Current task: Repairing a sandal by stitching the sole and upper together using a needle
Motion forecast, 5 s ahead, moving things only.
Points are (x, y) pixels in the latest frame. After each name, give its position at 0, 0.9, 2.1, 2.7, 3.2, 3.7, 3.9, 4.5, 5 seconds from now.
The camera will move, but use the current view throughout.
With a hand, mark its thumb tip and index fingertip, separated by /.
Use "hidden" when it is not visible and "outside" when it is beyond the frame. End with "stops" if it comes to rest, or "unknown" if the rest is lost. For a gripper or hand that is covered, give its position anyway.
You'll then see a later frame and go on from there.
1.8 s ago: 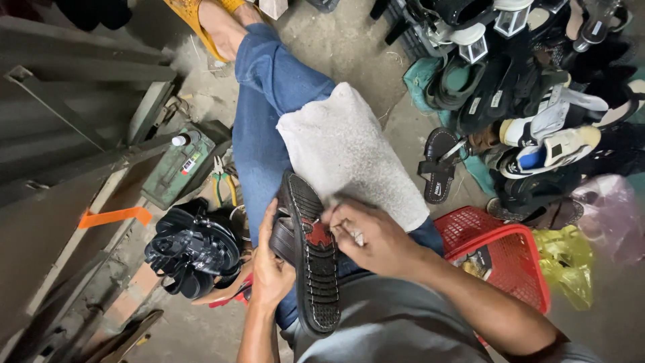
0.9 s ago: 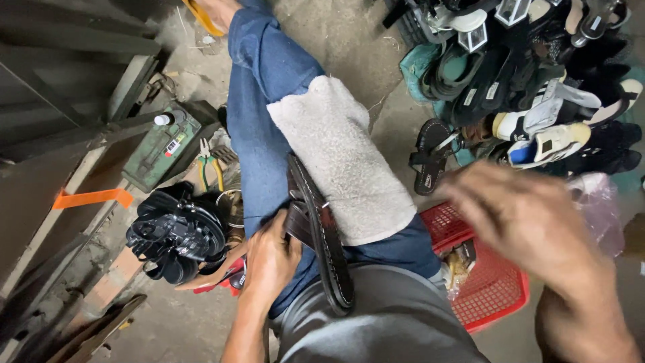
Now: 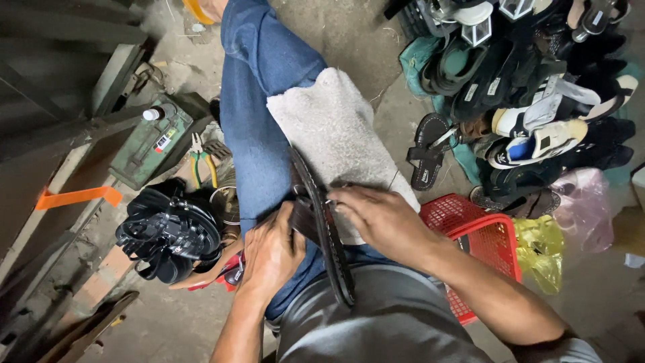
dark brown leather sandal: (321, 226) (307, 237) (324, 231) (328, 231) (331, 226) (328, 230) stops
stitching awl needle with wooden handle: hidden hidden (287, 251) (293, 243) (289, 256) (263, 279) (274, 273) (281, 276) (285, 273)
left hand: (297, 230)/(295, 220) (288, 246)/(270, 220) (290, 261)/(292, 253) (306, 244)/(309, 239) (280, 254)/(295, 265) (262, 292)/(268, 295) (274, 287)/(279, 286) (282, 287)/(287, 293) (286, 281)/(289, 297)
right hand: (342, 207)/(331, 202) (322, 222)/(278, 205) (330, 277)/(307, 210) (329, 264)/(315, 218) (339, 261)/(315, 214) (372, 230)/(355, 204) (376, 248)/(371, 249) (310, 253)/(305, 250) (308, 251)/(317, 252)

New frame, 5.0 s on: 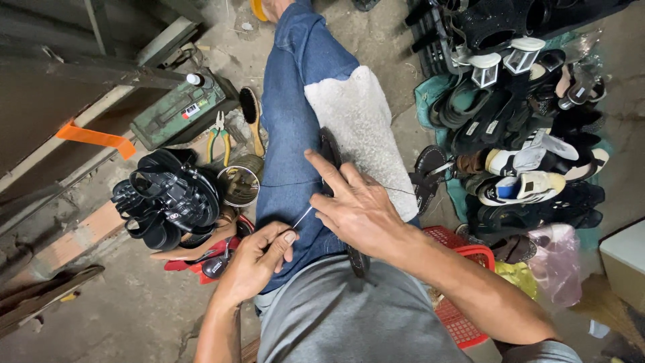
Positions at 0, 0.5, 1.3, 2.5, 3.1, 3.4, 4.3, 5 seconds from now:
dark brown leather sandal: (340, 200) (340, 199) (342, 198) (348, 195) (343, 194) (339, 195) (351, 185) (334, 182)
stitching awl needle with wooden handle: (292, 228) (294, 225) (297, 225) (297, 203) (282, 242) (293, 214) (319, 194) (309, 189)
left hand: (293, 234)/(291, 253) (293, 232)/(293, 248) (291, 228)/(304, 237) (320, 206)/(324, 204) (306, 241)/(289, 254) (314, 213)/(303, 223) (327, 201)/(330, 195) (313, 199)/(319, 172)
right hand: (320, 208)/(330, 208) (324, 203)/(311, 189) (324, 195)/(327, 199) (344, 214)/(338, 165) (359, 213)/(358, 193) (409, 237)/(396, 247) (374, 235)/(372, 189) (351, 224)/(349, 181)

